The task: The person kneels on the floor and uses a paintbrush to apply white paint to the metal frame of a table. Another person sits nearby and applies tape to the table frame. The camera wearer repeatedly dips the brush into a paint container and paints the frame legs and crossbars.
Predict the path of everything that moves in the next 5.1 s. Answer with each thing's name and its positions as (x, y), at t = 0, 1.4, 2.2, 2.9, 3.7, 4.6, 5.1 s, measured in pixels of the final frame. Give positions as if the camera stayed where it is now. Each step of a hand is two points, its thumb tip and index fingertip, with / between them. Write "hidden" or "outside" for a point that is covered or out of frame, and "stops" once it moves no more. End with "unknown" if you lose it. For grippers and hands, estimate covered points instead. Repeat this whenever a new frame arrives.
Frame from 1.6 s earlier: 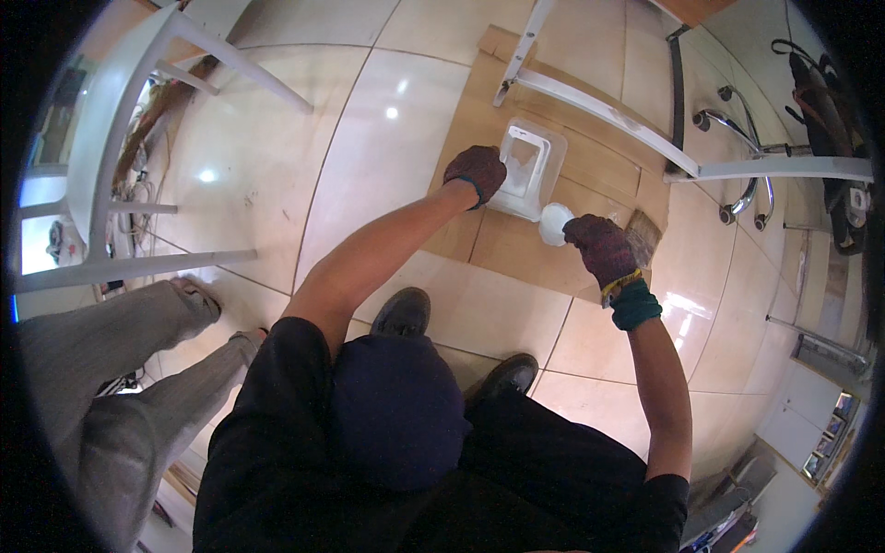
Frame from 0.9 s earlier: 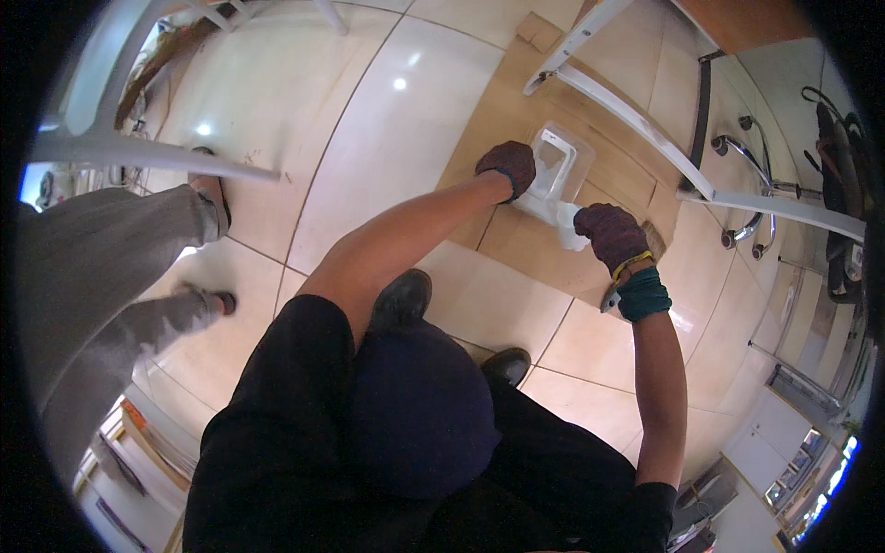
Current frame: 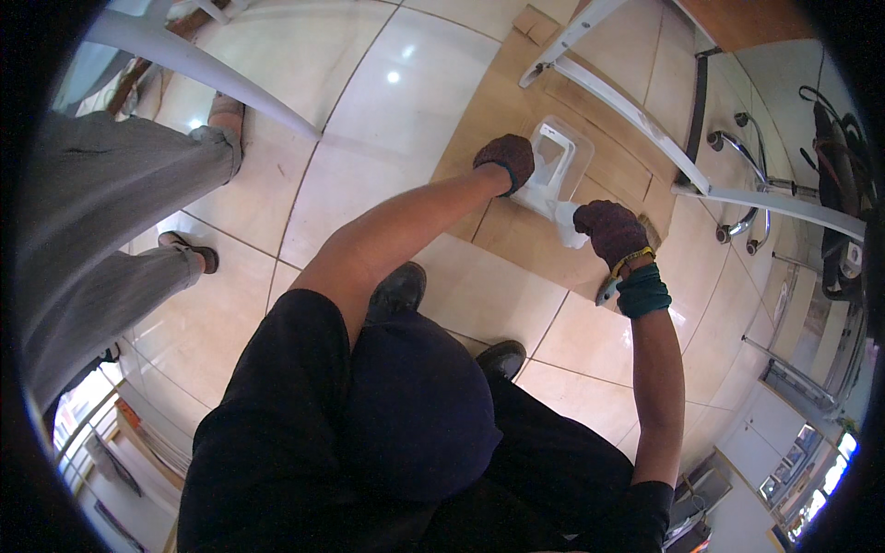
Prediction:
clear plastic paint tray: (550, 167) (539, 148) (515, 147) (518, 143) (550, 163) (556, 149) (562, 147)
small white paint cup: (570, 224) (574, 209) (592, 210) stops
wide paintbrush with green handle: (647, 238) (647, 238) (647, 238) (634, 253) (643, 246) (589, 201) (585, 201)
left hand: (523, 160)/(516, 160) (510, 146)/(501, 153) (486, 145)/(477, 142) (497, 133)/(483, 126) (525, 145)/(512, 145) (509, 146)/(505, 139) (519, 146)/(513, 136)
right hand: (587, 225)/(583, 222) (596, 235)/(587, 224) (593, 233)/(592, 223) (599, 277)/(609, 278) (667, 300)/(674, 277) (625, 254)/(627, 223) (619, 255)/(623, 226)

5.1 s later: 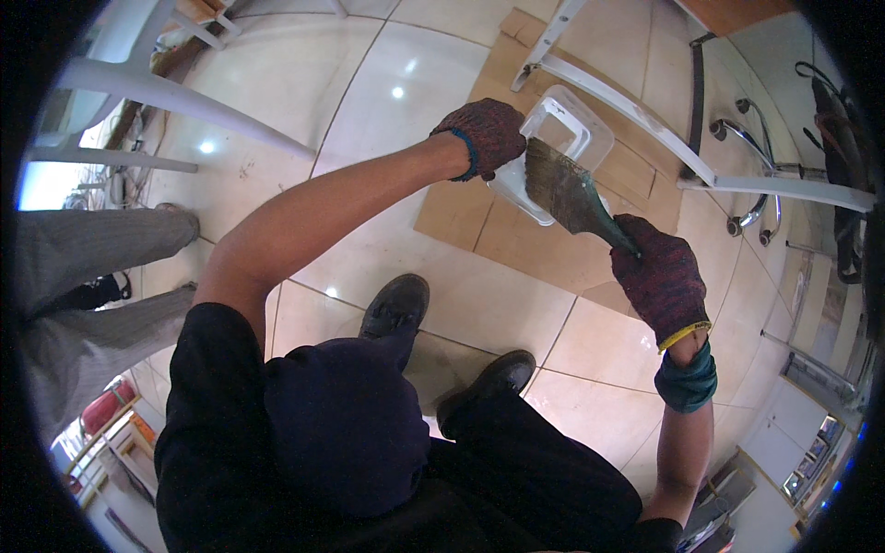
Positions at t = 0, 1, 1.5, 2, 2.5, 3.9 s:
wide paintbrush with green handle: (578, 198) (592, 215) (577, 215) (574, 212) (599, 201) (623, 207)
left hand: (511, 149)/(506, 139) (511, 152)/(501, 157) (519, 155)/(508, 153) (518, 154)/(507, 154) (518, 153)/(501, 157) (530, 155)/(511, 152)
right hand: (621, 254)/(623, 223) (625, 282)/(629, 251) (614, 266)/(619, 239) (616, 264)/(620, 238) (646, 270)/(654, 244) (694, 248)/(700, 229)

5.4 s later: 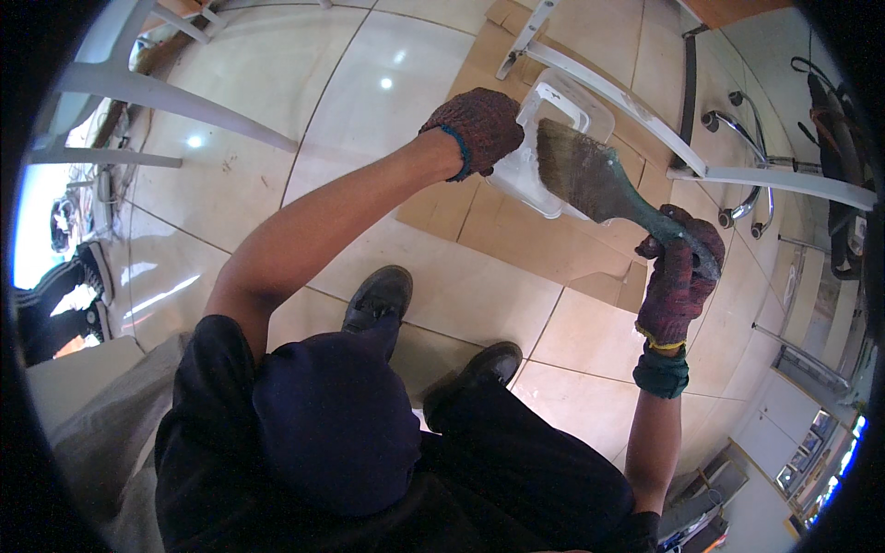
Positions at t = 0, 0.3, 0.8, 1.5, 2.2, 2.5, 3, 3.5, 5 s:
clear plastic paint tray: (549, 138) (556, 132) (554, 117) (588, 112) (583, 103) (584, 101) (581, 93) (570, 86) (665, 105)
wide paintbrush with green handle: (608, 187) (595, 191) (641, 183) (707, 213) (727, 213) (733, 218) (739, 210) (729, 205) (777, 216)
left hand: (516, 132)/(502, 132) (520, 128)/(505, 133) (517, 103)/(498, 102) (534, 93)/(518, 77) (545, 82)/(507, 90) (540, 81)/(512, 71) (540, 73)/(505, 80) (506, 96)/(505, 79) (622, 68)/(596, 53)
right hand: (678, 240)/(681, 221) (657, 243)/(667, 225) (697, 249)/(709, 230) (750, 306)/(758, 270) (768, 296)/(778, 281) (767, 313)/(779, 293) (784, 321)/(795, 292) (776, 298)/(780, 279) (815, 338)/(808, 328)

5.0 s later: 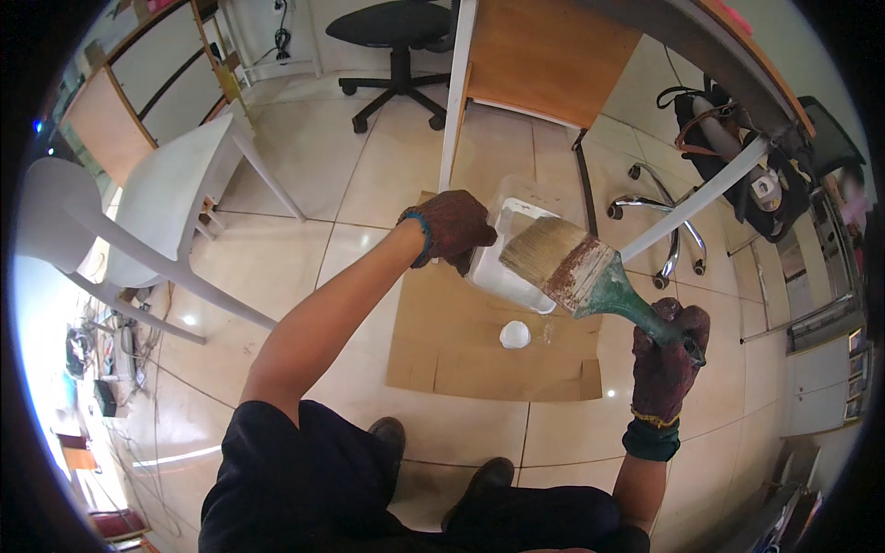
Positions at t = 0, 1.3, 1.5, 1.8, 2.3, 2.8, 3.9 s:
clear plastic paint tray: (523, 252) (524, 199) (530, 200) (543, 188) (555, 170) (563, 153) (561, 159)
wide paintbrush with green handle: (597, 282) (664, 108) (661, 73) (690, 109) (690, 97) (664, 70) (705, 116)
left hand: (486, 244)/(471, 239) (487, 189)/(464, 202) (492, 196)/(472, 207) (506, 180)/(483, 197) (513, 163)/(496, 184) (524, 147)/(494, 147) (513, 155)/(499, 159)
right hand: (675, 329)/(677, 326) (763, 204)/(762, 176) (757, 156)/(757, 138) (778, 197)/(777, 177) (767, 185)/(769, 163) (757, 160)/(757, 137) (777, 211)/(779, 190)

